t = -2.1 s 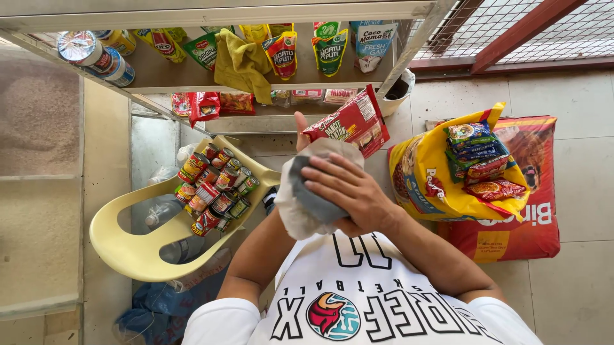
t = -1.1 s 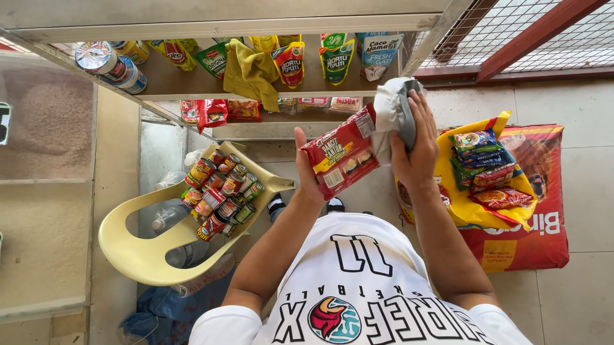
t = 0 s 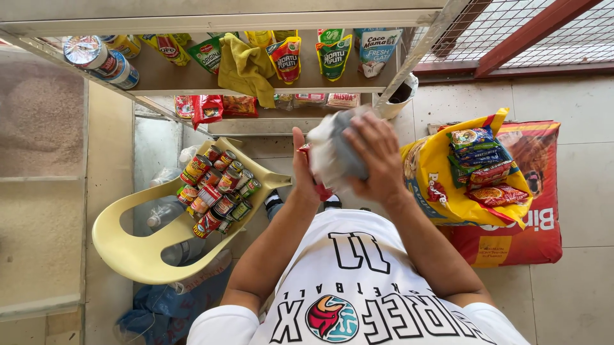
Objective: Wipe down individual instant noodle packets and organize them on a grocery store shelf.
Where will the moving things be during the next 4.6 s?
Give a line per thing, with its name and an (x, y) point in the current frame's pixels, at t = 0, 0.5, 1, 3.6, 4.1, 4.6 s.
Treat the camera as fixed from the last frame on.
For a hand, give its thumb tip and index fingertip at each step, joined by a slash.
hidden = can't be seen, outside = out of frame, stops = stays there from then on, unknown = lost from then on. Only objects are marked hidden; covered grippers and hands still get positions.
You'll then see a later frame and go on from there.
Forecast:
dark red and yellow Pancit Canton noodle packet: (317, 172) (319, 171) (336, 138) outside outside hidden
grey and white wiping cloth: (338, 149) (336, 152) (340, 100) hidden hidden (416, 271)
left hand: (288, 128)/(339, 127) (302, 127)/(339, 126) (324, 128)/(303, 107) outside outside (456, 194)/(465, 178)
right hand: (340, 178)/(342, 131) (337, 184)/(341, 135) (358, 129)/(345, 126) unknown

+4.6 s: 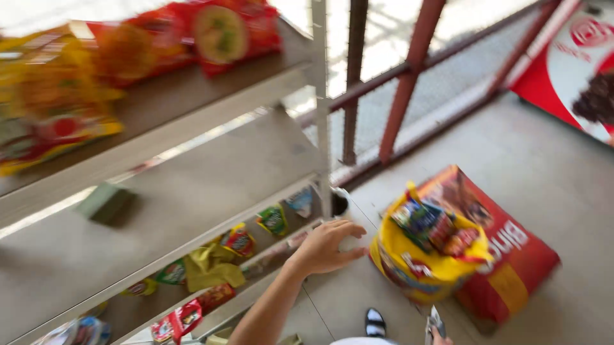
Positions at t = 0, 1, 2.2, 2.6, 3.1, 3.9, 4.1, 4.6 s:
grey and white wiping cloth: (436, 324) outside (350, 307) (261, 272) (231, 271) (197, 335) outside (217, 320)
red Lucky Me Pancit Canton noodle packet: (461, 241) (439, 199) (335, 282) (260, 298) (223, 321) outside outside outside
left hand: (366, 252)/(365, 235) (452, 219)/(436, 218) (353, 326)/(336, 304) outside/(256, 341) outside/(207, 329) outside/(217, 326) (173, 328)/(207, 309) (183, 311)/(218, 297)
right hand: (433, 328)/outside outside (359, 289)/(355, 297) (285, 290)/(281, 296) (251, 303)/(244, 306) outside/(202, 320) outside (222, 343)/(213, 308)

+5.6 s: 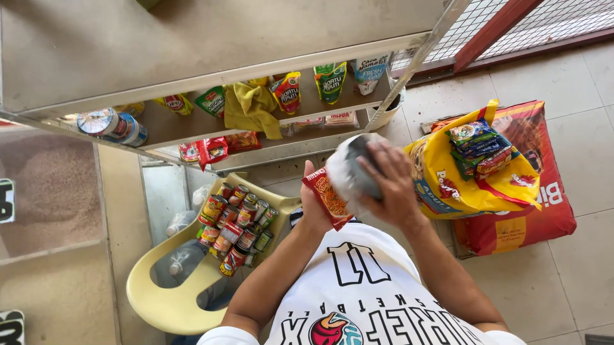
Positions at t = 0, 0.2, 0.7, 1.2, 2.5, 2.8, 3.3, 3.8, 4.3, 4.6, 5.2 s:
grey and white wiping cloth: (355, 171) (348, 222) (389, 230) (405, 227) (407, 221) (443, 181) (432, 179) (419, 187) (427, 185) (428, 177) (439, 177)
red Lucky Me Pancit Canton noodle packet: (331, 196) (363, 178) (389, 187) (405, 184) (417, 178) (391, 210) (390, 210) (385, 214) (379, 201) (386, 201) (391, 205)
left hand: (301, 163)/(347, 159) (311, 174)/(360, 169) (333, 192)/(390, 188) (358, 187)/(408, 188) (360, 186)/(408, 185) (350, 189)/(405, 183) (348, 185)/(401, 179) (352, 185)/(400, 178) (355, 184)/(391, 176) (357, 187)/(386, 179) (355, 184)/(394, 181)
right hand: (351, 199)/(352, 162) (360, 252)/(345, 212) (404, 262)/(386, 221) (421, 257)/(403, 215) (414, 253)/(402, 211) (435, 209)/(438, 173) (427, 204)/(430, 168) (415, 209)/(417, 175) (426, 211)/(426, 174) (427, 194)/(434, 164) (436, 195)/(439, 162)

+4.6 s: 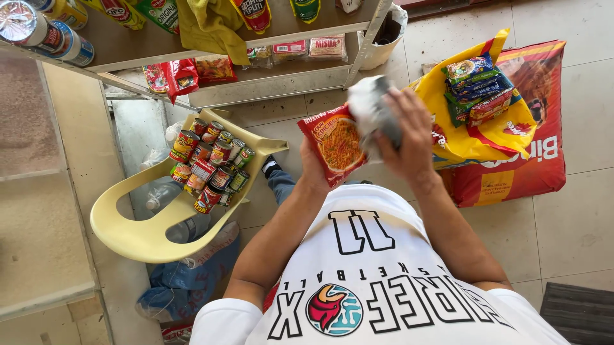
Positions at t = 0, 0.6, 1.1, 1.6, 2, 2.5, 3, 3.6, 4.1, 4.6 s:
grey and white wiping cloth: (374, 113) (383, 112) (369, 121) (364, 125) (338, 146) (356, 132) (344, 135) (370, 107) (366, 114) (348, 123)
red Lucky Me Pancit Canton noodle packet: (336, 143) (340, 147) (336, 150) (331, 153) (317, 161) (328, 154) (320, 155) (330, 151) stops
left hand: (304, 124)/(339, 118) (300, 120)/(346, 120) (309, 128)/(336, 127) (303, 131)/(332, 126) (307, 130)/(336, 123) (298, 129)/(341, 122) (295, 124)/(335, 119) (285, 119)/(335, 118) (291, 125)/(334, 125) (299, 128)/(335, 122)
right hand: (371, 133)/(382, 97) (376, 133)/(386, 94) (364, 148)/(371, 103) (357, 152)/(363, 109) (342, 170)/(343, 124) (356, 153)/(360, 112) (347, 157)/(348, 116) (365, 125)/(374, 89) (367, 129)/(375, 93) (349, 140)/(355, 105)

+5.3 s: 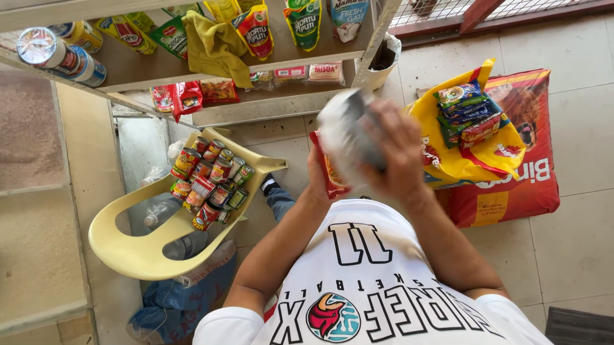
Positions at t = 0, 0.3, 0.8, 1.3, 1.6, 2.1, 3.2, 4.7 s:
grey and white wiping cloth: (350, 137) (359, 132) (374, 126) (346, 131) (315, 167) (321, 163) (382, 127) (289, 115)
red Lucky Me Pancit Canton noodle packet: (331, 168) (343, 167) (334, 154) (319, 162) (347, 125) (333, 122) (328, 157) (277, 139)
left hand: (321, 126)/(362, 121) (316, 136)/(357, 134) (297, 131)/(337, 127) (280, 131)/(330, 127) (282, 135)/(327, 131) (287, 132)/(336, 124) (281, 137)/(330, 135) (259, 97)/(306, 109)
right hand: (352, 164)/(358, 124) (362, 151)/(370, 117) (375, 146)/(386, 113) (347, 155)/(355, 115) (320, 196)/(315, 153) (330, 189)/(327, 149) (376, 147)/(388, 112) (280, 146)/(295, 101)

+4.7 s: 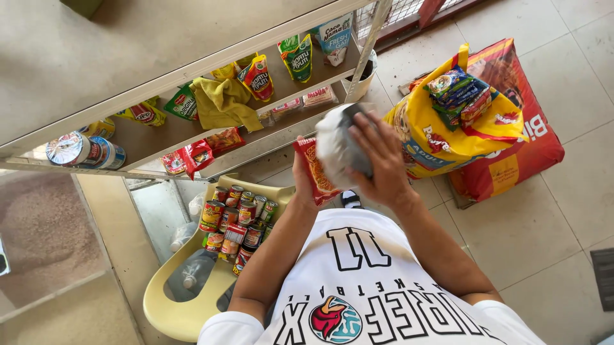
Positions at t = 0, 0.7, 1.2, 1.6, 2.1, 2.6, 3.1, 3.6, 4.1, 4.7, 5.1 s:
grey and white wiping cloth: (343, 144) (334, 147) (295, 173) (310, 167) (349, 152) (365, 152) (408, 120) (392, 148) (403, 134) (435, 114) (416, 121)
red Lucky Me Pancit Canton noodle packet: (319, 169) (303, 170) (340, 130) (346, 120) (383, 108) (377, 113) (369, 154) (408, 103) (384, 164) (387, 155) (373, 150)
left hand: (294, 136)/(336, 134) (275, 138)/(318, 138) (277, 137)/(320, 132) (284, 130)/(326, 126) (304, 124)/(359, 117) (315, 134)/(356, 120) (327, 133)/(376, 121) (341, 126)/(382, 113) (350, 128)/(396, 116) (346, 130)/(392, 123) (340, 127)/(385, 117)
right hand: (342, 173)/(345, 130) (327, 170)/(335, 133) (305, 202)/(301, 156) (322, 190)/(318, 147) (358, 185)/(353, 137) (379, 174)/(371, 135) (405, 145)/(408, 105) (410, 172)/(399, 129) (415, 153)/(412, 117) (436, 147)/(440, 100) (413, 143)/(421, 106)

